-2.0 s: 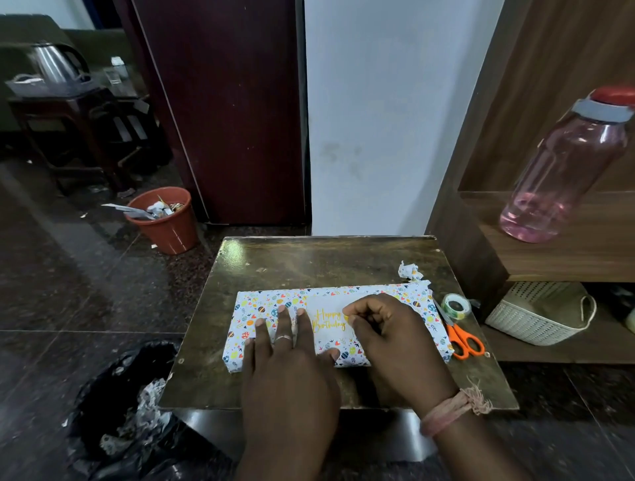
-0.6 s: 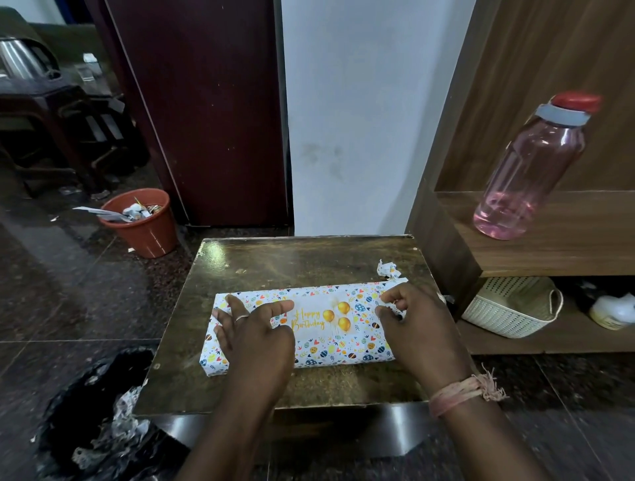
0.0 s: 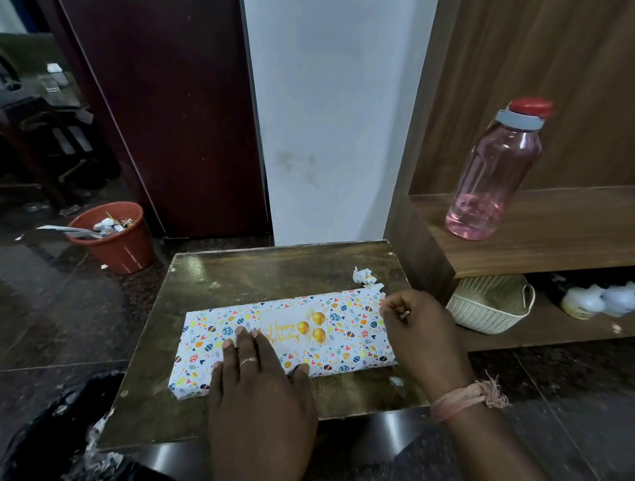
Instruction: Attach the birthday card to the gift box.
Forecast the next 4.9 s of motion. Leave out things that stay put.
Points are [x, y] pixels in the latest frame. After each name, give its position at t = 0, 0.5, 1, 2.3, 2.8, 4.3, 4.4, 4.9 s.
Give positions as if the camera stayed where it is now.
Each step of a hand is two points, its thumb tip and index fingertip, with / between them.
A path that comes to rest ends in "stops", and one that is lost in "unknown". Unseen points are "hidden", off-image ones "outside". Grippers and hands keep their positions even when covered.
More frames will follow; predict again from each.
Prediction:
small roll of tape: hidden [407, 306] [394, 279] [292, 326] [280, 334] [271, 358] [273, 358] [249, 349]
cut strip of clear tape: hidden hidden hidden hidden hidden [313, 293] [317, 293] [293, 287]
left hand: [302, 372]/[259, 352] [291, 360]/[254, 351] [237, 323]/[247, 304] [306, 335]/[306, 307] [306, 325]/[301, 330] [301, 334]/[317, 305] [308, 339]/[321, 306] [285, 328]/[299, 295]
right hand: [387, 309]/[383, 315] [420, 322]/[411, 302] [409, 304]/[395, 287] [313, 313]/[306, 317] [315, 306]/[309, 310] [406, 301]/[408, 317] [411, 315]/[417, 328] [410, 340]/[421, 346]

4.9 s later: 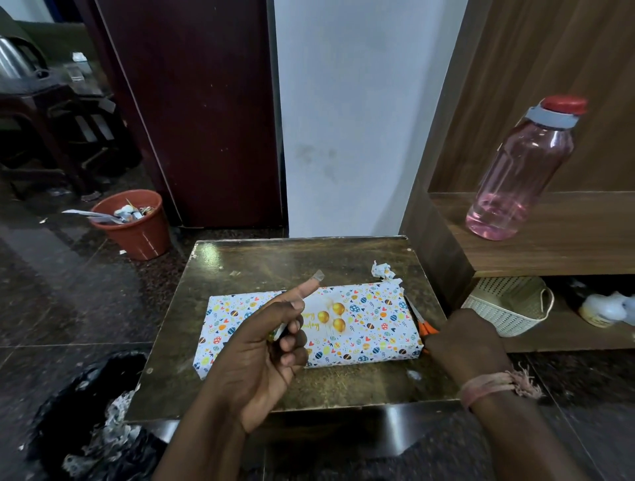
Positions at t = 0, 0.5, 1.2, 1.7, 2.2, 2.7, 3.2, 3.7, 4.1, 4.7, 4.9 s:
small roll of tape: [280, 331] [281, 334] [281, 334] [285, 337] [286, 335] [290, 338] [296, 342] [314, 327] [312, 328] [337, 319] [417, 287]
orange-handled scissors: [424, 325] [347, 297] [333, 332] [339, 331] [423, 281] [421, 310] [426, 314] [434, 321] stops
cut strip of clear tape: [319, 276] [321, 277] [320, 284] [325, 289] [325, 283] [329, 285] [331, 280] [332, 281] [324, 263] [327, 264] [319, 262]
left hand: [311, 314]/[324, 284] [312, 314]/[325, 286] [308, 315]/[326, 291] [314, 322]/[333, 298] [312, 320]/[329, 293] [318, 322]/[333, 296] [324, 330]/[338, 287] [338, 343]/[342, 286] [353, 329]/[329, 268] [372, 346]/[334, 267] [352, 337]/[328, 271]
right hand: [430, 336]/[441, 342] [348, 324]/[340, 336] [329, 369]/[326, 381] [338, 364]/[338, 374] [411, 301]/[417, 322] [424, 313]/[434, 330] [343, 302]/[344, 326] [320, 321]/[318, 327] [323, 317]/[328, 322] [347, 324]/[340, 305] [411, 300]/[424, 282]

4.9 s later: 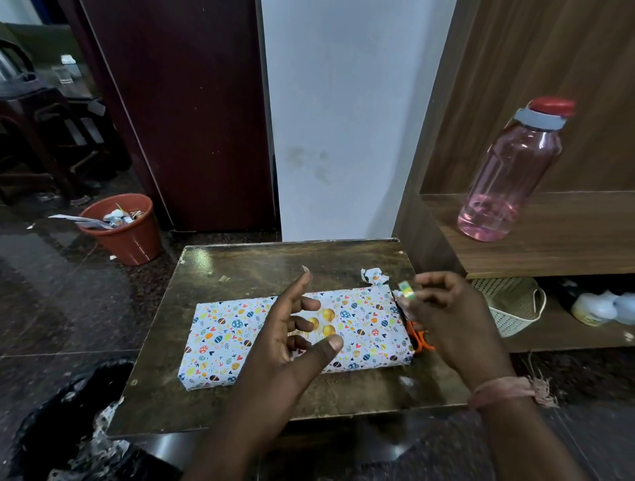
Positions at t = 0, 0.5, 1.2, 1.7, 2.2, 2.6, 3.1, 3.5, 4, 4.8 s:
gift box wrapped in patterned paper: [294, 334] [294, 334] [294, 334] [294, 334] [294, 334] [294, 334] [294, 334] [294, 334] [294, 334] [300, 289]
small roll of tape: [407, 292] [417, 302] stops
cut strip of clear tape: [306, 269] [323, 284] [334, 306] [324, 313] [367, 294] [344, 315] [342, 320] [338, 322] hidden hidden
left hand: [340, 345]/[316, 277] [339, 334]/[330, 292] [328, 337]/[337, 317] [316, 311]/[323, 314] [310, 327]/[305, 307] [332, 346]/[309, 305] [326, 362]/[328, 316] [321, 359]/[328, 323] [267, 319]/[251, 302] [211, 302]/[192, 276]
right hand: [402, 304]/[414, 286] [420, 318]/[411, 285] [336, 308]/[329, 300] [334, 311]/[331, 314] [368, 297]/[365, 302] [350, 309]/[349, 315] [344, 311]/[346, 322] [341, 311]/[351, 318] [381, 304]/[393, 304] [371, 290]/[393, 272]

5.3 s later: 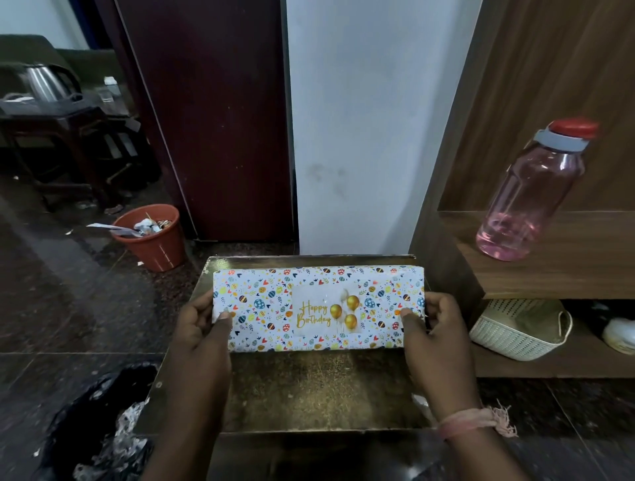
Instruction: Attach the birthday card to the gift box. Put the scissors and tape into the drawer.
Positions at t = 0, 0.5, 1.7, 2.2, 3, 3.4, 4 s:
gift box wrapped in patterned paper: [319, 308] [299, 339] [296, 331] stops
small roll of tape: [432, 320] [432, 320] [432, 323] [535, 369] [478, 456] [385, 447] [368, 420]
wooden cabinet door: [313, 456] [313, 456] [313, 456] [299, 470] outside outside outside
left hand: [224, 317]/[220, 291] [195, 316]/[201, 314] [253, 321]/[242, 298] outside/[480, 446] outside outside outside
right hand: [404, 310]/[412, 299] [390, 310]/[395, 339] [440, 342]/[432, 330] [544, 391]/[534, 375] [482, 460]/outside [393, 453]/[388, 458] [373, 438]/[368, 425]

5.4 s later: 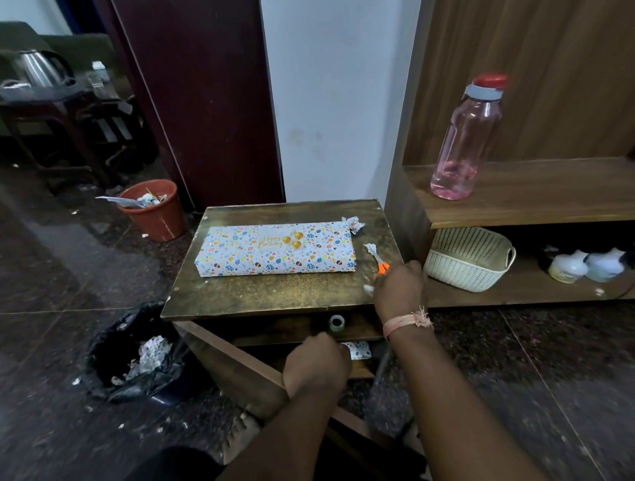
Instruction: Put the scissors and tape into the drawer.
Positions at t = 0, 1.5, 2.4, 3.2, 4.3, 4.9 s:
orange-handled scissors: [382, 266] [360, 329] [363, 322] hidden hidden hidden
wooden cabinet door: [268, 392] [268, 382] [277, 384] [270, 358] [270, 320] [270, 320]
left hand: [338, 341]/[328, 351] [340, 335]/[327, 345] [350, 321]/[337, 350] [330, 355]/[339, 319] [297, 280]/[307, 271] [239, 260]/[230, 247]
right hand: [381, 278]/[391, 276] [355, 337]/[355, 335] [353, 361]/[352, 364] [351, 325]/[349, 329] [332, 267]/[331, 271] [367, 279]/[362, 257]

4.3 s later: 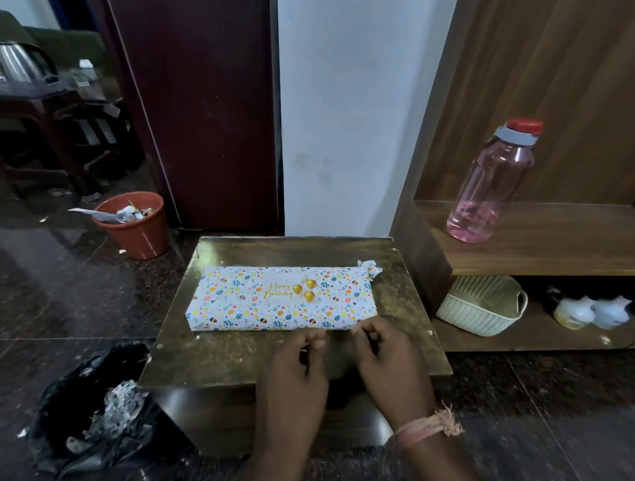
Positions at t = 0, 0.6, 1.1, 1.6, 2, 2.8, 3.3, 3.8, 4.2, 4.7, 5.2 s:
small wrapping paper scrap: [388, 341] [388, 341] [387, 348] [395, 354] [391, 353] [302, 329] [312, 330] [311, 331] [312, 332] [291, 326] [292, 325]
left hand: [315, 347]/[329, 339] [245, 319]/[233, 300] [345, 356]/[359, 345] [347, 352]/[364, 345] [347, 352]/[364, 345] [210, 337]/[211, 335] [194, 343]/[197, 322] [195, 338]/[203, 328] [189, 337]/[200, 337] [256, 326]/[258, 330] [295, 326]/[296, 322]
right hand: [356, 331]/[355, 335] [393, 343]/[384, 312] [395, 348]/[382, 347] [402, 361]/[390, 350] [394, 356]/[394, 360] [307, 330]/[291, 327] [318, 334]/[301, 330] [314, 334]/[299, 331] [314, 335]/[300, 331] [289, 333]/[281, 322] [307, 331]/[290, 321]

